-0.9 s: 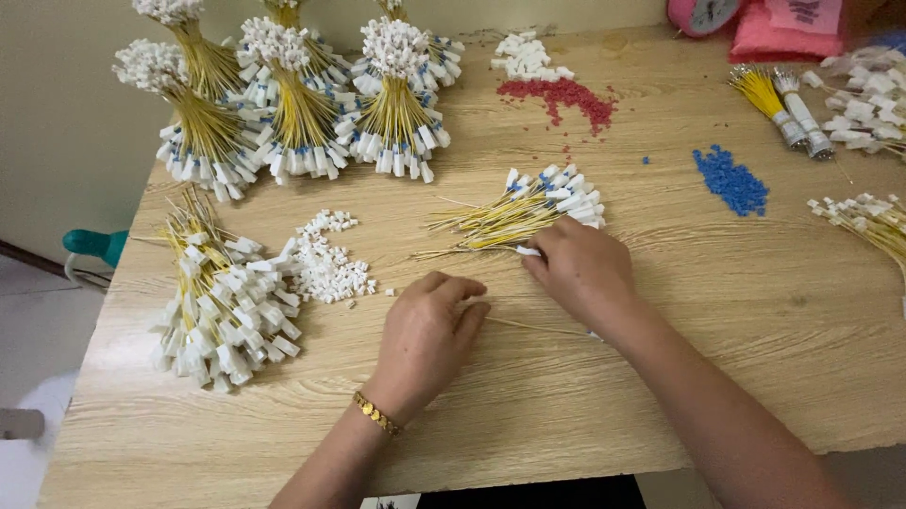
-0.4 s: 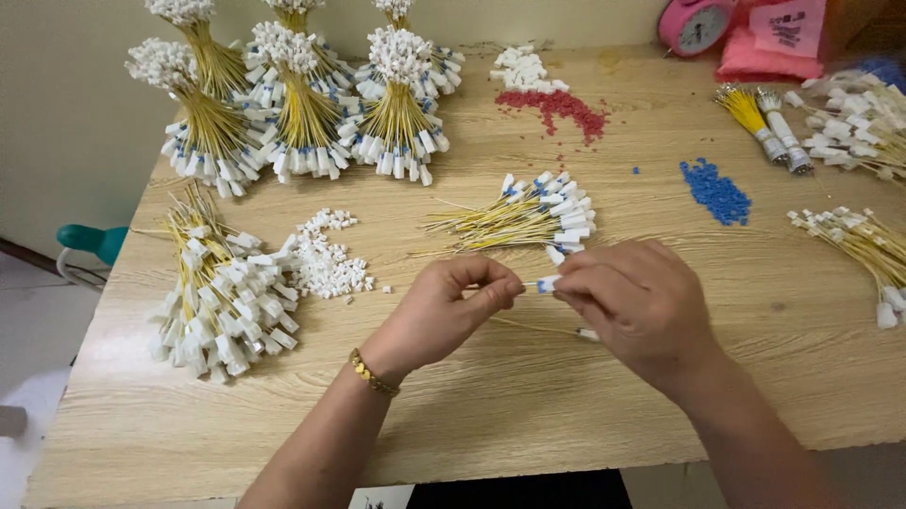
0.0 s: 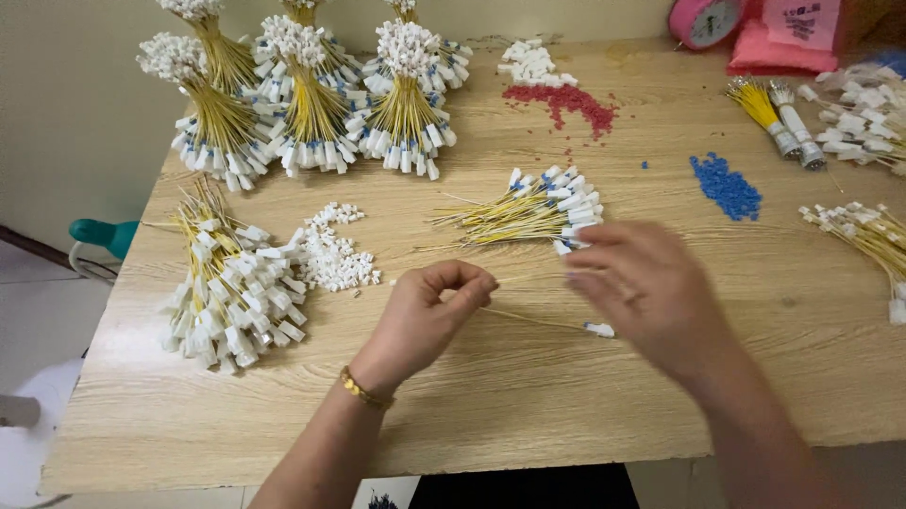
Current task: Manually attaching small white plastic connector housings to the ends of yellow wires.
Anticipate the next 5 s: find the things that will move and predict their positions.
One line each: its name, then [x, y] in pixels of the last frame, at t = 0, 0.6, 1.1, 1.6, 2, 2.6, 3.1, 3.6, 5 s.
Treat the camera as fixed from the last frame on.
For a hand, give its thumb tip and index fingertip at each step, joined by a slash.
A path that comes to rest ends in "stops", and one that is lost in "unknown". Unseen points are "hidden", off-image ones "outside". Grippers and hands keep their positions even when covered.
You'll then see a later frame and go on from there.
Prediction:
yellow wire with white and blue connector: [529, 277] [552, 290] [556, 292] [557, 293] [569, 289] [572, 290] [570, 289] [568, 292] [581, 309]
left hand: [488, 287]/[493, 292] [494, 289]/[504, 280] [499, 286]/[504, 292] [400, 283]/[397, 274] [406, 278]/[402, 276] [506, 288]/[513, 277] [503, 290]/[511, 276] [508, 293]/[514, 283] [506, 302]/[511, 288]
right hand: [568, 285]/[572, 264] [527, 294]/[527, 291] [531, 294]/[530, 292] [537, 294]/[537, 299] [543, 289]/[543, 297] [545, 289]/[546, 295] [540, 293]/[547, 292] [531, 293]/[540, 294] [581, 241]/[585, 225]

